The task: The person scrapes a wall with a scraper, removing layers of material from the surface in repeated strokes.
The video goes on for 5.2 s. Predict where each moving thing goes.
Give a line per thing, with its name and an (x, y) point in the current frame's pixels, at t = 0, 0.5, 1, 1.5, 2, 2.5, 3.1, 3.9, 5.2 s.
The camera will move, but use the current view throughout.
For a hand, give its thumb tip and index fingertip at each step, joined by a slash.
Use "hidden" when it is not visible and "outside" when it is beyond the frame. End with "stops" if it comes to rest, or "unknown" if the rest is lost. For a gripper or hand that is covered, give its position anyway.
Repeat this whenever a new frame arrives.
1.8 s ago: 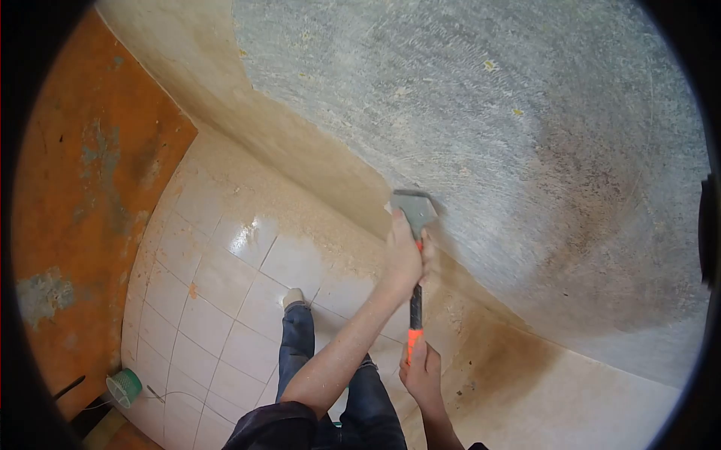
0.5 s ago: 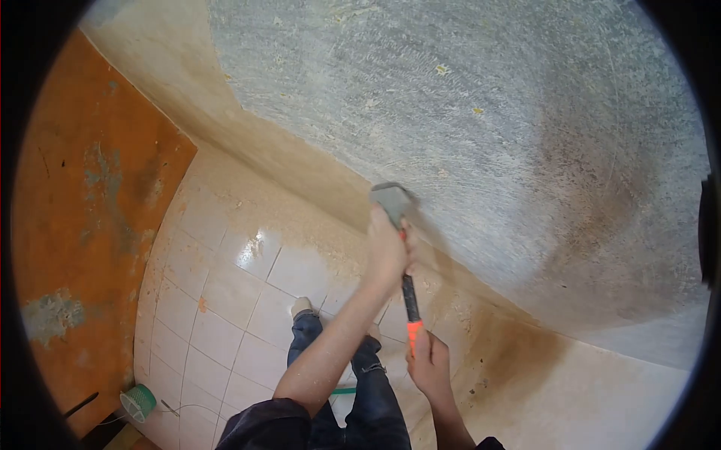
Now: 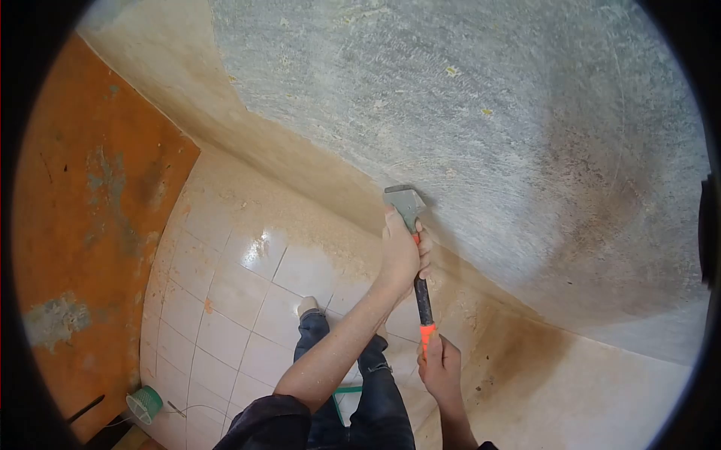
wall scraper with orange and black handle: (419, 276) (397, 262) (408, 273) (397, 270) (393, 267) (401, 268) (394, 265) (371, 255) (368, 248)
left hand: (390, 208)/(414, 227) (364, 194)/(391, 214) (372, 198)/(395, 218) (370, 198)/(393, 220) (367, 195)/(389, 214) (371, 195)/(395, 214) (371, 195)/(391, 213) (347, 184)/(369, 204) (336, 172)/(362, 192)
right hand: (431, 337)/(420, 355) (415, 324)/(408, 345) (420, 331)/(412, 353) (412, 330)/(399, 351) (407, 324)/(397, 346) (420, 330)/(409, 355) (408, 329)/(396, 352) (387, 320)/(376, 341) (388, 318)/(376, 340)

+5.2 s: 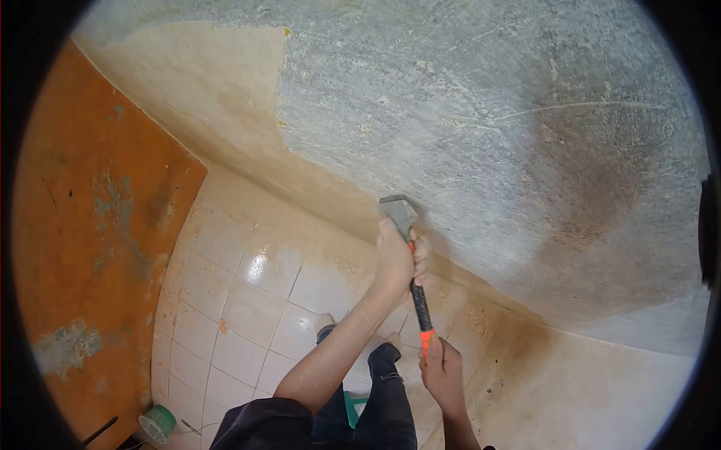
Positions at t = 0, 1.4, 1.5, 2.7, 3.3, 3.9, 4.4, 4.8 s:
wall scraper with orange and black handle: (416, 283) (405, 278) (407, 280) (401, 282) (396, 275) (382, 272) (390, 277) (394, 289)
left hand: (385, 217)/(411, 236) (379, 213)/(399, 233) (383, 217)/(405, 238) (376, 213)/(396, 233) (367, 207)/(387, 225) (361, 201)/(378, 220) (364, 204)/(382, 222) (366, 220)/(391, 238)
right hand: (431, 340)/(421, 359) (420, 337)/(410, 356) (424, 339)/(413, 356) (415, 340)/(404, 358) (411, 329)/(402, 347) (399, 330)/(387, 350) (410, 341)/(397, 355) (408, 339)/(390, 361)

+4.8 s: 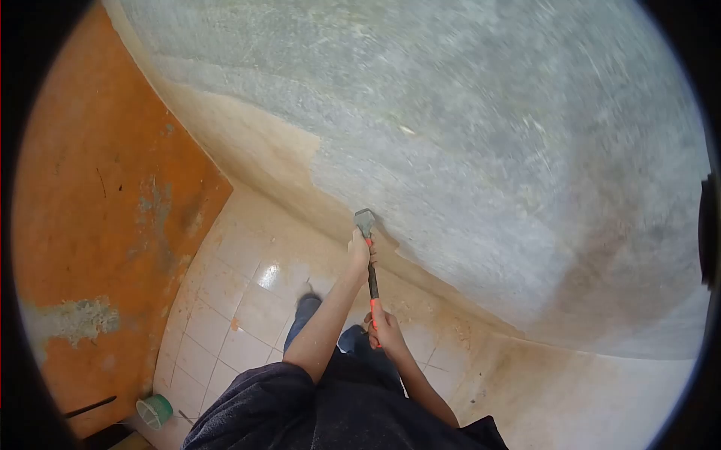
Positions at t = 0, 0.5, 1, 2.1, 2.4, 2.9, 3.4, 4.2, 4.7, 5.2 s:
wall scraper with orange and black handle: (372, 272) (369, 267) (372, 264) (360, 263) (359, 265) (355, 261) (354, 262) (357, 260) (348, 252) (357, 264)
left hand: (357, 230)/(372, 242) (350, 223)/(362, 231) (350, 224)/(364, 234) (348, 221)/(357, 234) (347, 223)/(357, 234) (342, 220)/(352, 231) (344, 218)/(355, 231) (344, 214)/(355, 226) (333, 212)/(346, 222) (354, 225)/(358, 233)
right hand: (379, 304)/(368, 323) (376, 296)/(373, 322) (378, 292)/(378, 318) (368, 296)/(363, 319) (367, 299)/(358, 322) (363, 291)/(360, 313) (361, 291)/(357, 314) (366, 287)/(362, 312) (356, 289)/(352, 311) (365, 297)/(353, 314)

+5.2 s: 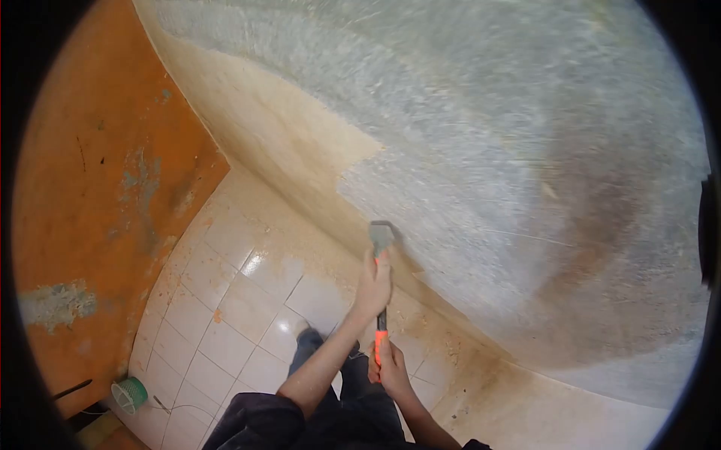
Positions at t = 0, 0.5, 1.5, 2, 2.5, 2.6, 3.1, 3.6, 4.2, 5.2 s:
wall scraper with orange and black handle: (382, 298) (375, 287) (377, 288) (378, 292) (376, 284) (380, 288) (381, 291) (374, 282) (376, 292) (371, 285)
left hand: (384, 252)/(386, 260) (378, 250)/(380, 252) (381, 249)/(378, 241) (384, 253)/(381, 250) (379, 245)/(378, 242) (386, 250)/(383, 245) (367, 238)/(387, 256) (359, 228)/(380, 249) (368, 236)/(386, 260) (356, 229)/(375, 249)

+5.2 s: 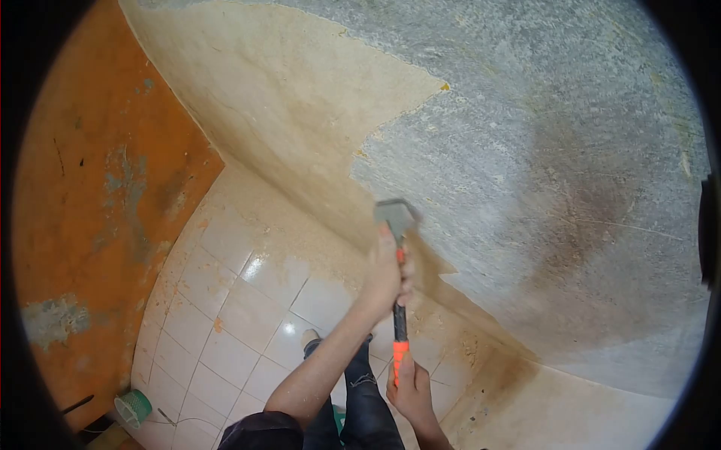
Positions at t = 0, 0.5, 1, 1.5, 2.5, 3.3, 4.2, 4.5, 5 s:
wall scraper with orange and black handle: (400, 296) (387, 282) (386, 283) (382, 280) (384, 282) (380, 280) (413, 295) (399, 300) (411, 302)
left hand: (378, 223)/(403, 250) (361, 210)/(389, 234) (362, 208)/(390, 236) (355, 205)/(385, 231) (355, 203)/(385, 231) (349, 197)/(378, 223) (411, 242)/(410, 252) (406, 237)/(402, 248) (411, 233)/(407, 245)
right hand: (407, 359)/(393, 386) (404, 346)/(391, 372) (396, 346)/(383, 374) (394, 344)/(379, 371) (397, 345)/(382, 371) (394, 348)/(376, 372) (431, 346)/(421, 375) (409, 349)/(398, 382) (419, 346)/(409, 382)

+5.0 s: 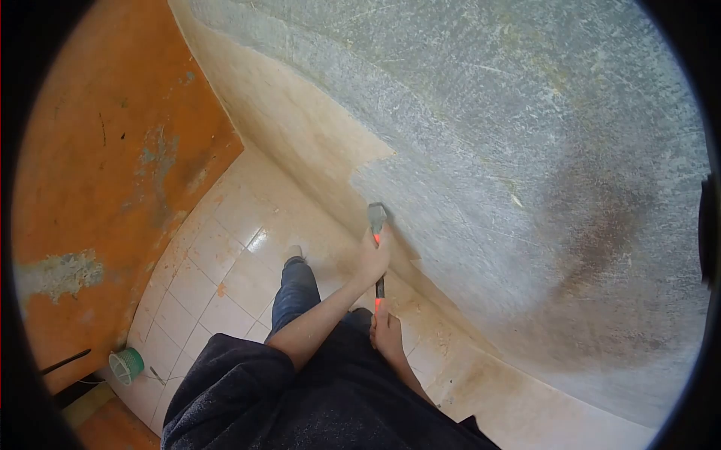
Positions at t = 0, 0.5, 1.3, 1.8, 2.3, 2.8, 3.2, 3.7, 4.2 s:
wall scraper with orange and black handle: (380, 269) (374, 265) (365, 260) (357, 253) (358, 250) (362, 255) (380, 265) (437, 321) (427, 318)
left hand: (384, 223)/(382, 231) (383, 224)/(381, 230) (376, 218)/(376, 225) (370, 211)/(370, 220) (370, 209)/(367, 220) (369, 206)/(365, 221) (387, 220)/(381, 228) (441, 290)/(438, 295) (431, 288)/(430, 290)
right hand: (382, 300)/(374, 328) (378, 302)/(366, 327) (365, 299)/(354, 321) (358, 292)/(348, 315) (362, 293)/(354, 318) (363, 294)/(354, 318) (384, 309)/(374, 323) (439, 355)/(424, 364) (424, 348)/(415, 361)

